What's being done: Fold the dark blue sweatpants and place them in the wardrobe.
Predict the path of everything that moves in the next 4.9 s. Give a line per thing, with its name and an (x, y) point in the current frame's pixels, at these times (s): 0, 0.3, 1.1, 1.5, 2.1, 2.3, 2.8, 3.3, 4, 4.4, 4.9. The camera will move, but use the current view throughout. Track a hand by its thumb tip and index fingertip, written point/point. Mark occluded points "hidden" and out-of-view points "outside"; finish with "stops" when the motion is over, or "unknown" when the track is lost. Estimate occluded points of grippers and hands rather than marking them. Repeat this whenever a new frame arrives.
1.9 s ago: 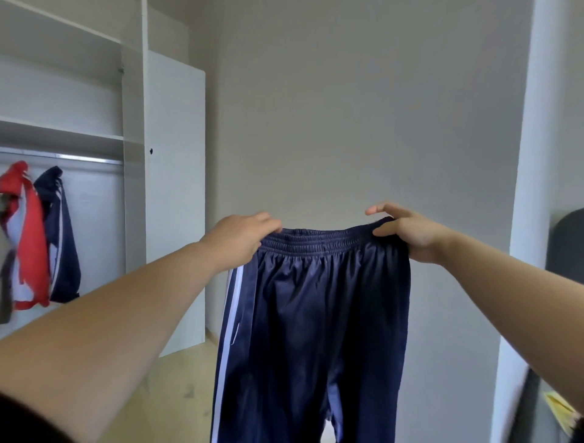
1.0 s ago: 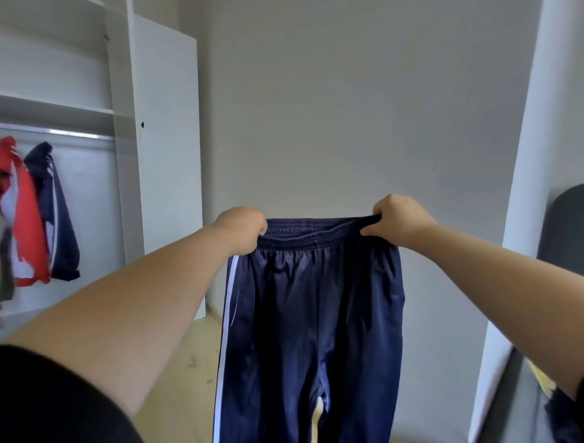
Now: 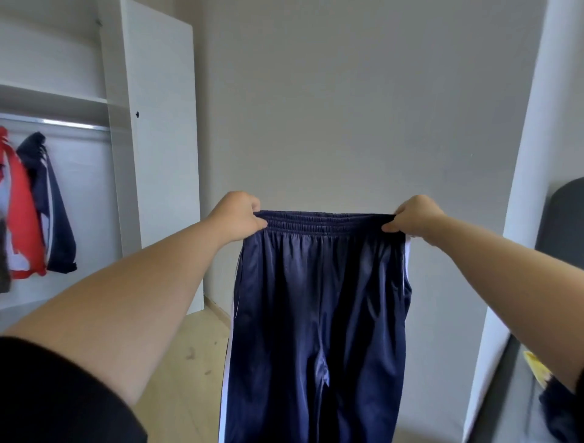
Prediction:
dark blue sweatpants with white stripes: (318, 329) (317, 320) (327, 346) (330, 345) (332, 350) (330, 338) (331, 266) (493, 158) outside outside outside
left hand: (262, 222)/(248, 221) (263, 217)/(267, 201) (333, 228)/(340, 228) (323, 233)/(326, 238) (333, 261)/(331, 250) (323, 243)/(326, 231) (338, 155)/(335, 156) outside outside outside outside
right hand: (383, 229)/(395, 224) (387, 211)/(374, 213) (356, 249)/(344, 245) (343, 247)/(332, 239) (345, 241)/(349, 236) (346, 228)/(351, 214) (363, 156)/(357, 167) outside outside outside outside

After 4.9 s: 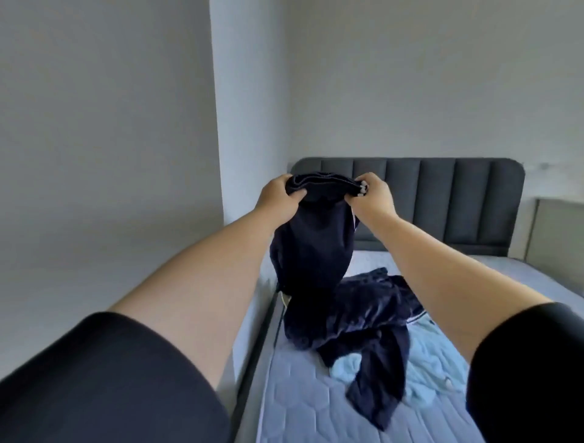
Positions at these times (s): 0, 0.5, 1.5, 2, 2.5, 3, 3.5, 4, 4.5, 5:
dark blue sweatpants with white stripes: (313, 247) (313, 376) (300, 394) (301, 396) (298, 397) (300, 397) outside (295, 426) (296, 425) (293, 438)
left hand: (304, 190)/(304, 185) (307, 427)/(306, 422) (282, 433)/(277, 404) outside outside outside outside outside outside (253, 442)/outside
right hand: (348, 195)/(351, 187) (367, 435)/(368, 426) (343, 419)/(346, 402) outside outside outside outside (332, 437)/(343, 431) outside outside

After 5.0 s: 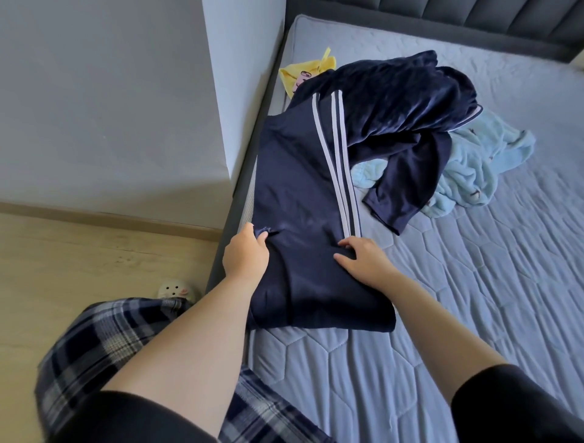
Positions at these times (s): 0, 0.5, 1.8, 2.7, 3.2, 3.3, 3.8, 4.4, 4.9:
dark blue sweatpants with white stripes: (306, 228) (304, 224) (311, 205) (315, 219) (320, 231) (322, 230) (314, 235) (318, 226) (311, 226)
left hand: (261, 230)/(254, 239) (263, 236)/(252, 220) (277, 165)/(287, 154) (294, 177)/(290, 162) (296, 200)/(292, 178) (305, 204)/(304, 189) (300, 245)/(285, 247) (312, 228)/(316, 222) (297, 262)/(298, 244)
right hand: (336, 255)/(338, 247) (333, 228)/(346, 204) (337, 104)/(333, 107) (334, 181)/(346, 195) (347, 206)/(357, 215) (344, 218)/(350, 224) (342, 252)/(354, 261) (344, 236)/(344, 219) (320, 311)/(325, 276)

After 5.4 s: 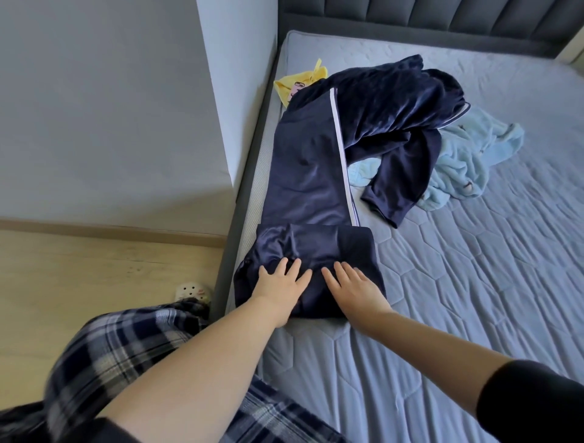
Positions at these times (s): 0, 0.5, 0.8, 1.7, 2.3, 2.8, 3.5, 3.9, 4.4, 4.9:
dark blue sweatpants with white stripes: (310, 224) (316, 274) (315, 247) (312, 241) (316, 238) (316, 259) (321, 241) (323, 244) (321, 239) (312, 193)
left hand: (281, 312)/(307, 264) (285, 299)/(299, 301) (243, 219)/(248, 220) (304, 256)/(297, 231) (316, 276)/(314, 235) (278, 280)/(298, 276) (301, 239)/(301, 213) (297, 247)/(292, 225) (286, 246)/(288, 227) (236, 213)/(257, 220)
right hand: (353, 308)/(336, 277) (382, 298)/(360, 303) (360, 238)/(360, 242) (322, 234)/(325, 208) (359, 301)/(334, 266) (361, 274)/(350, 276) (343, 203)/(331, 198) (356, 219)/(363, 201) (334, 278)/(312, 244) (336, 182)/(334, 182)

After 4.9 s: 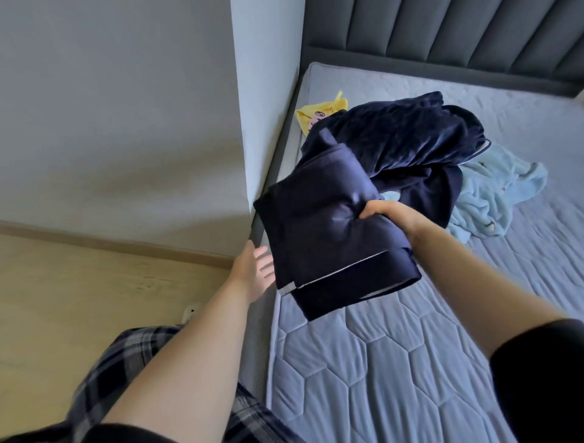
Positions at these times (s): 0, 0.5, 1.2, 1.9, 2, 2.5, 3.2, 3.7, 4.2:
dark blue sweatpants with white stripes: (333, 228) (339, 278) (335, 280) (331, 281) (336, 282) (331, 281) (297, 265) outside outside
left hand: (253, 241)/(273, 248) (302, 263)/(298, 276) (313, 280)/(298, 281) (308, 274)/(298, 276) (309, 275)/(295, 277) (310, 275)/(301, 282) (266, 269)/(269, 271) outside outside
right hand: (358, 219)/(356, 220) (364, 272)/(368, 254) (366, 235)/(375, 238) (327, 262)/(320, 241) (360, 251)/(363, 232) (365, 257)/(361, 265) (320, 245)/(318, 255) (55, 206)/(85, 206) outside

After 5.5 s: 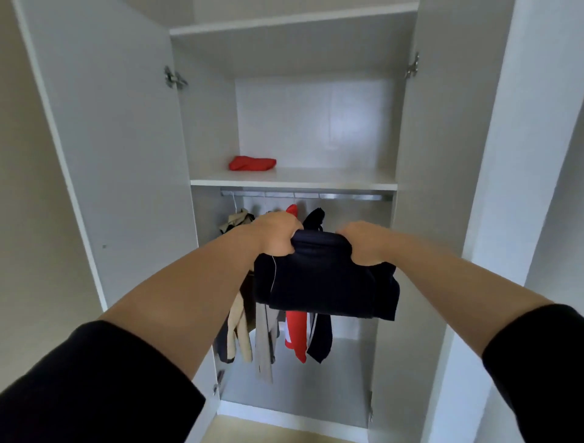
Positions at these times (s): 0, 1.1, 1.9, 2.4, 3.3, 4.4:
dark blue sweatpants with white stripes: (324, 276) (239, 154) (240, 164) (237, 164) (237, 164) hidden
left hand: (291, 248)/(294, 247) (225, 152)/(229, 145) (234, 176)/(235, 166) (257, 167)/(255, 152) (313, 226)/(309, 193) unknown
right hand: (354, 251)/(342, 252) (257, 158)/(251, 153) (247, 169)/(248, 167) (274, 163)/(279, 157) (361, 224)/(375, 208) unknown

